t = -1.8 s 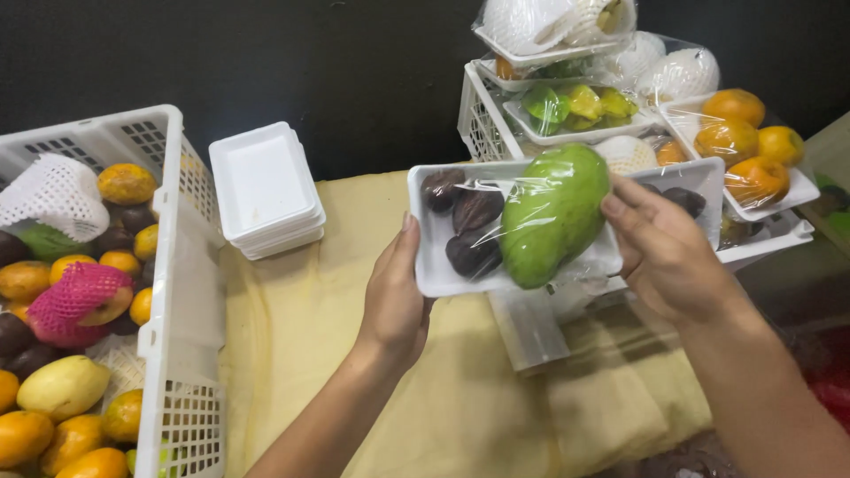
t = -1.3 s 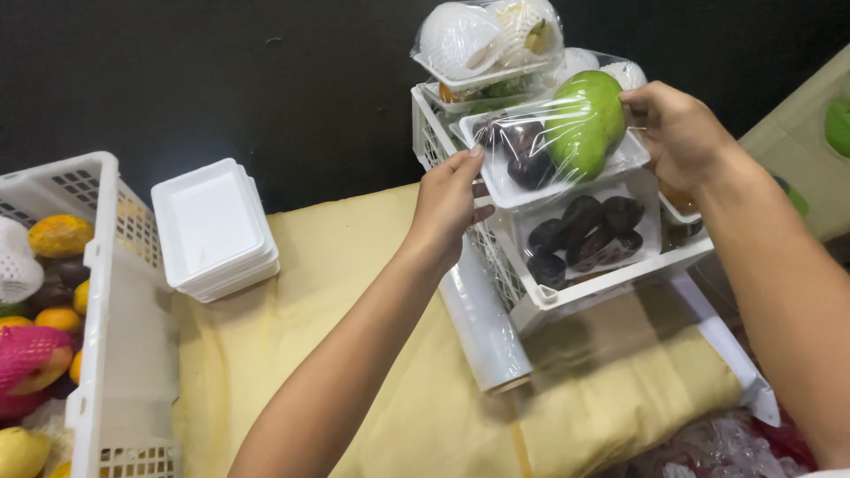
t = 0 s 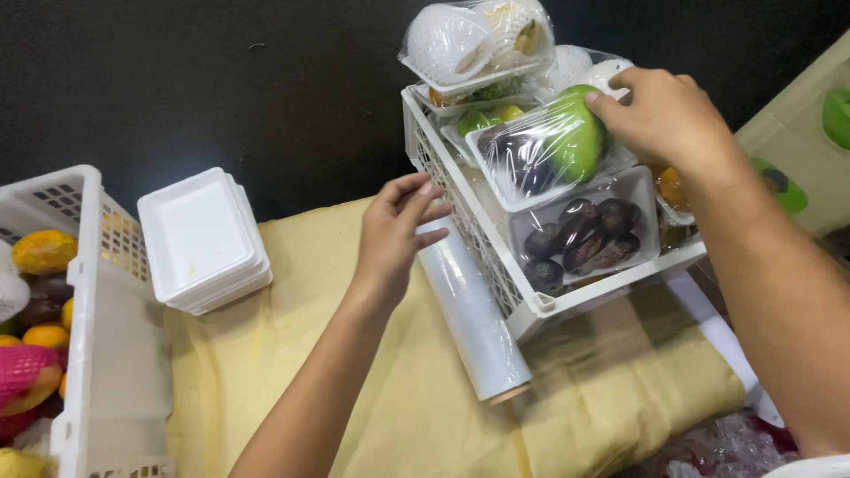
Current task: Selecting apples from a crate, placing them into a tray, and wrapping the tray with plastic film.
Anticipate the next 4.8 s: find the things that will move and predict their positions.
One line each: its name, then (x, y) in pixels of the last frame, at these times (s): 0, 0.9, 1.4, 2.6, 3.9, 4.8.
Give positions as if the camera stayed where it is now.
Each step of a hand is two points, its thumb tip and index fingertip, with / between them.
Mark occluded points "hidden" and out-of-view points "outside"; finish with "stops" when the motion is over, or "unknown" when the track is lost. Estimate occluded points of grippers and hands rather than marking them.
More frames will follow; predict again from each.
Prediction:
wrapped tray of green mango and dark fruit: (547, 149) (490, 171) stops
white foam tray: (197, 232) (197, 232) (191, 232) (171, 244) (190, 242) (317, 355)
left hand: (428, 188)/(429, 177) (153, 316)/(139, 307) (158, 310)/(148, 305) (140, 315)/(97, 315) (127, 325)/(121, 306) (224, 395)/(214, 367)
right hand: (588, 96)/(612, 85) (209, 178)/(217, 166) (209, 175)/(208, 162) (214, 187)/(206, 177) (241, 168)/(235, 165) (395, 344)/(395, 326)

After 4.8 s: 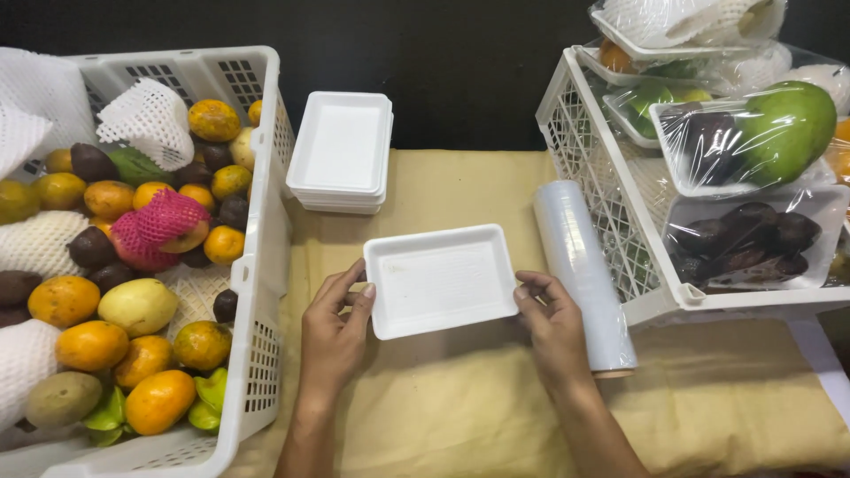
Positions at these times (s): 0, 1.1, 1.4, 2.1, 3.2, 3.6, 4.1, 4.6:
white foam tray: (441, 280) (440, 303) stops
apple in pink foam net: (174, 220) (174, 220) (174, 220) (158, 227) (117, 196) (194, 232) (441, 280) (442, 284)
left hand: (367, 287)/(358, 261) (380, 360)/(358, 315) outside/(267, 470) (130, 282)/(103, 230) (128, 240)/(74, 180) (172, 308)/(94, 199) (403, 312)/(396, 271) (406, 305)/(409, 309)
right hand: (520, 292)/(520, 275) (493, 339)/(510, 289) (418, 339)/(418, 276) (151, 235)/(133, 200) (132, 221)/(101, 158) (184, 297)/(173, 197) (452, 305)/(440, 269) (444, 296)/(442, 280)

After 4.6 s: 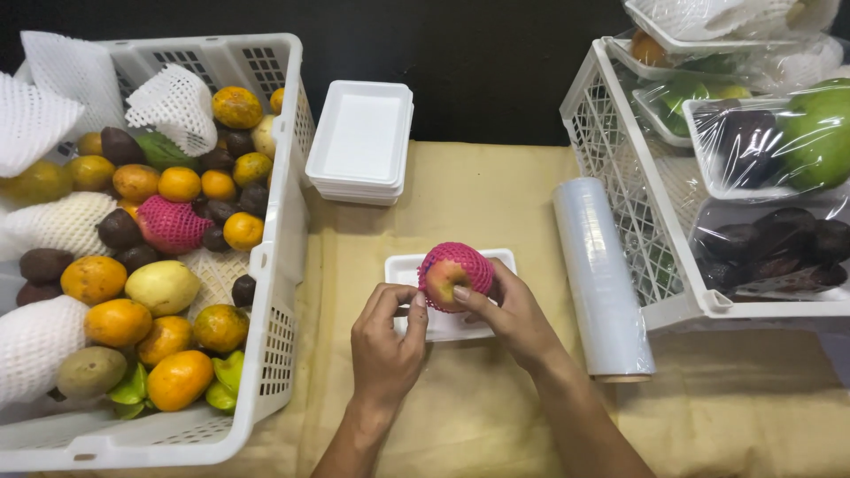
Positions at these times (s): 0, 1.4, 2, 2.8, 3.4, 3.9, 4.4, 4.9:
apple in pink foam net: (454, 278) (419, 294) (419, 288) (423, 279) (420, 277) (420, 289) (420, 292) (418, 285)
left hand: (417, 296)/(420, 301) (426, 327)/(400, 256) (414, 324)/(406, 250) (422, 313)/(403, 251) (425, 312)/(401, 251) (419, 321)/(405, 258) (426, 357)/(385, 275) (95, 470)/(139, 369)
right hand: (456, 289)/(455, 273) (458, 281)/(457, 286) (444, 317)/(433, 255) (445, 309)/(444, 249) (436, 310)/(439, 250) (435, 320)/(434, 256) (433, 316)/(444, 249) (313, 350)/(306, 274)

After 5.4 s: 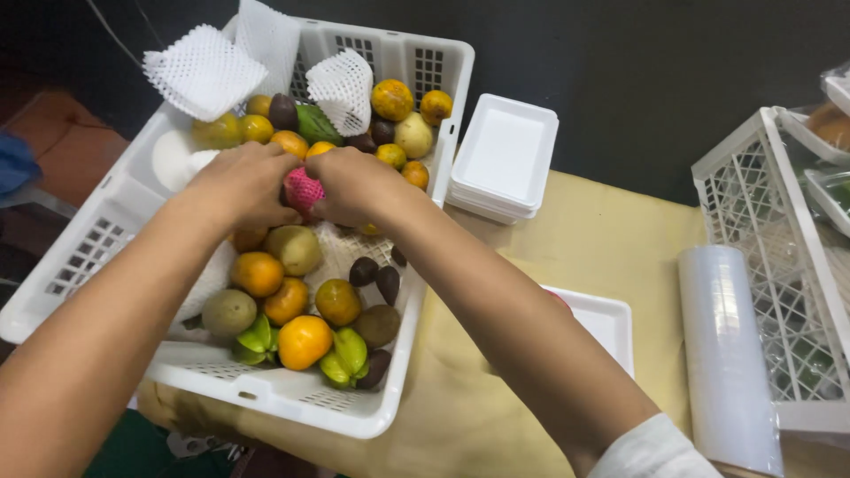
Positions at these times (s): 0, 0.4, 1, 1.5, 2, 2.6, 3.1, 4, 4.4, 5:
apple in pink foam net: (304, 190) (308, 195) (311, 182) (321, 150) (565, 363) (622, 357) (623, 362) (607, 367) (599, 368) (616, 368)
left hand: (295, 221)/(298, 169) (302, 207)/(297, 171) (328, 214)/(296, 159) (334, 200)/(312, 100) (583, 438)/(541, 306) (636, 388)/(615, 331) (628, 387)/(603, 321) (631, 394)/(592, 329) (623, 395)/(594, 327) (646, 384)/(602, 323)
right hand: (313, 208)/(308, 181) (328, 213)/(328, 202) (336, 208)/(332, 182) (355, 198)/(342, 119) (615, 428)/(602, 317) (657, 416)/(659, 335) (682, 374)/(646, 349) (680, 385)/(674, 339) (664, 377)/(675, 354) (667, 401)/(690, 376)

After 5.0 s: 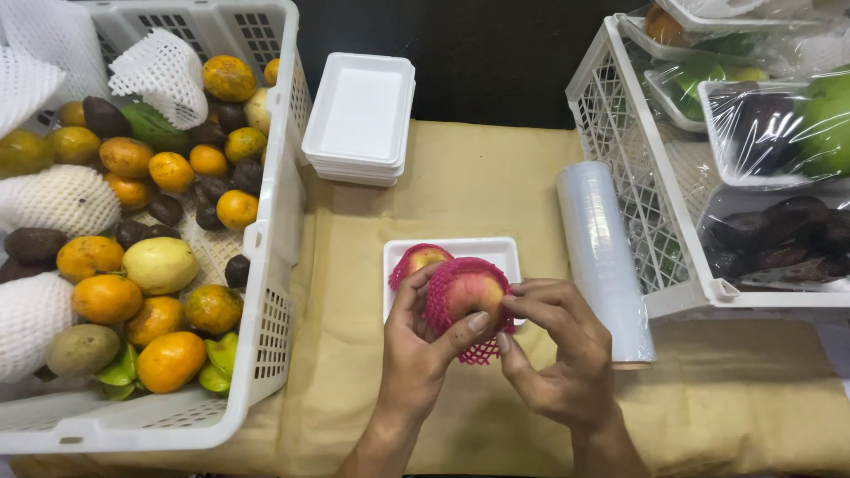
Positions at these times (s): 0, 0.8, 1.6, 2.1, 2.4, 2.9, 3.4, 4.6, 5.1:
apple in pink foam net: (469, 305) (490, 298) (501, 318) (531, 278) (504, 275) (489, 274) (484, 277) (491, 288) (491, 288)
roll of plastic film: (606, 263) (606, 263) (606, 263) (606, 263) (606, 263) (606, 263) (606, 263) (580, 262) (578, 274)
left hand: (481, 315)/(449, 265) (461, 306)/(451, 266) (459, 311)/(487, 285) (476, 311)/(442, 244) (446, 322)/(425, 233) (435, 303)/(407, 238) (440, 314)/(409, 233) (589, 324)/(584, 307) (569, 338)/(576, 310)
right hand: (500, 326)/(509, 298) (472, 372)/(521, 251) (488, 362)/(533, 277) (509, 321)/(549, 233) (488, 310)/(517, 240) (478, 312)/(499, 246) (470, 321)/(502, 236) (671, 367)/(655, 329) (659, 325)/(622, 296)

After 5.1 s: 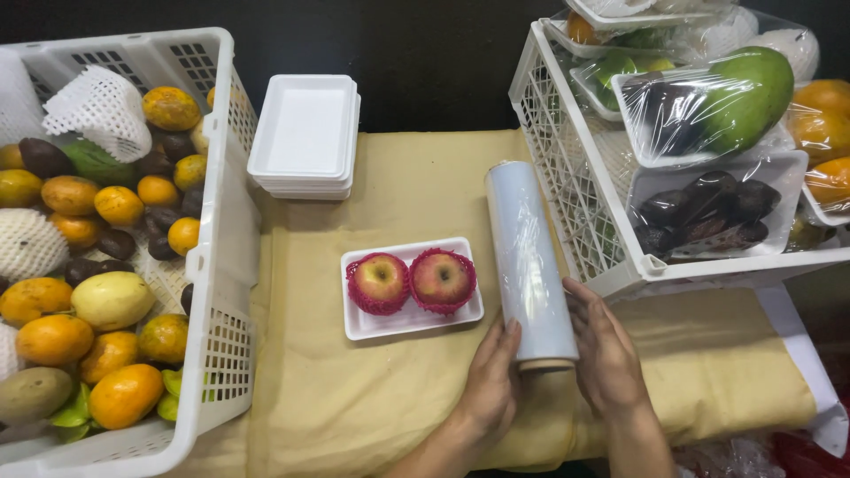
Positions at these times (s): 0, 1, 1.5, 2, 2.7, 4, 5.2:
roll of plastic film: (530, 264) (484, 284) (476, 283) (480, 282) (488, 285) (505, 278) (502, 260)
left hand: (515, 323)/(523, 297) (440, 244)/(442, 248) (419, 249)/(421, 261) (406, 260)/(412, 270) (434, 260)/(412, 239) (391, 202)/(377, 187) (403, 211)/(417, 210)
right hand: (596, 302)/(566, 280) (521, 297)/(508, 246) (497, 305)/(512, 248) (505, 308)/(520, 245) (520, 307)/(528, 246) (538, 291)/(537, 238) (534, 267)/(535, 219)

